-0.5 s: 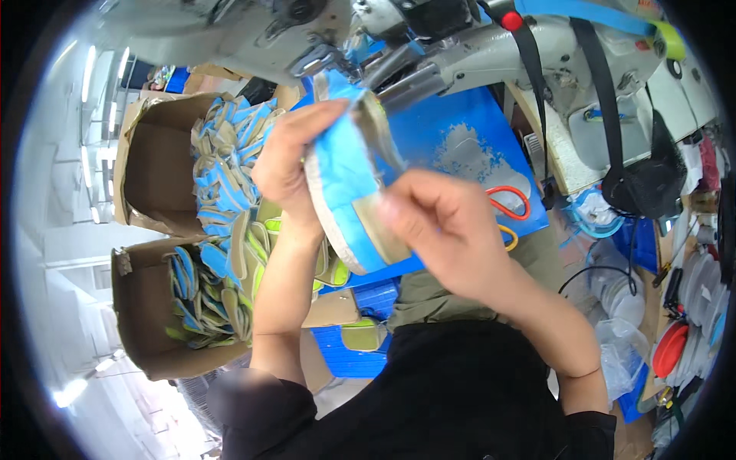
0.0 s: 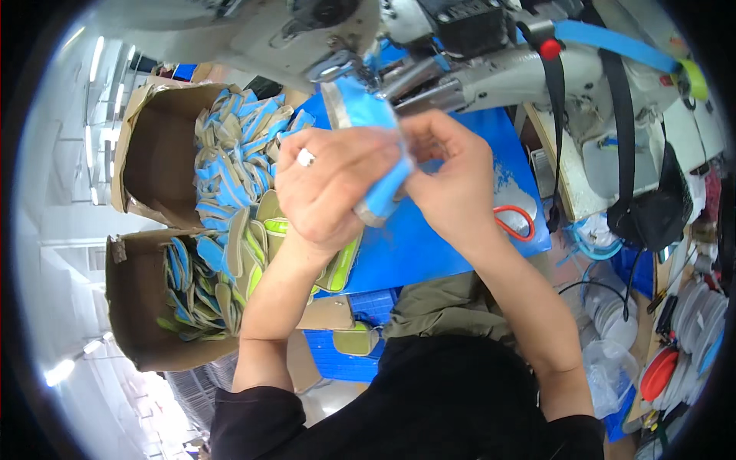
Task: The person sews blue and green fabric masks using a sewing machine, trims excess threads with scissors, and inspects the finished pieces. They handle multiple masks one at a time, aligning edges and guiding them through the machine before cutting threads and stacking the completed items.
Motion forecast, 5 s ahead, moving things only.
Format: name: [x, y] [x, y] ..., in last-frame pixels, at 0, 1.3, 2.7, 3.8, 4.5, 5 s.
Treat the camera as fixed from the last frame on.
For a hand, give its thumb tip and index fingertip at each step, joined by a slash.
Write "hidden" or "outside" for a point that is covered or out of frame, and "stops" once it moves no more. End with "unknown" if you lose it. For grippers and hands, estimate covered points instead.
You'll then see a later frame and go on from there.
blue and beige fabric piece: [370, 144] [365, 164] [390, 172] [354, 169] [381, 165] [337, 146]
left hand: [399, 169]/[391, 151] [375, 157]/[375, 137] [384, 166]/[395, 137] [379, 160]/[348, 130] [388, 151]/[386, 118] [346, 136]/[324, 103]
right hand: [387, 157]/[396, 136] [378, 143]/[398, 126] [404, 152]/[400, 127] [391, 165]/[391, 140] [391, 136]/[391, 117] [384, 141]/[392, 124]

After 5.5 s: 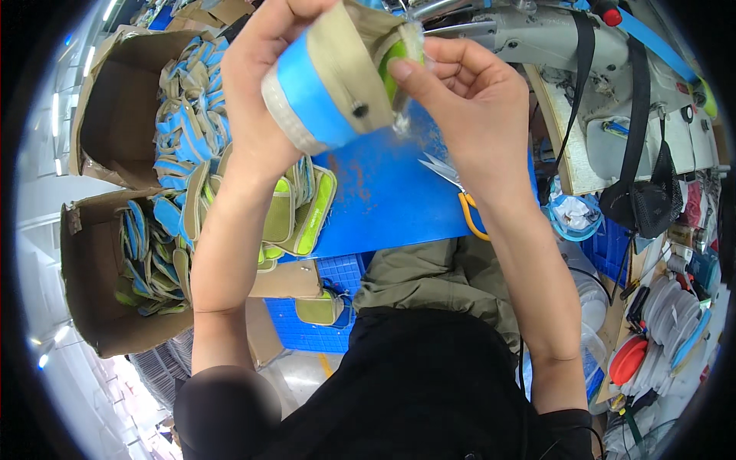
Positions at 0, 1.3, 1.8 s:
blue and beige fabric piece: [339, 78] [377, 84] [373, 86]
left hand: [361, 53]/[340, 25] [384, 48]/[400, 53] [381, 49]/[390, 50]
right hand: [395, 67]/[402, 54] [401, 67]/[418, 49] [384, 84]/[405, 67]

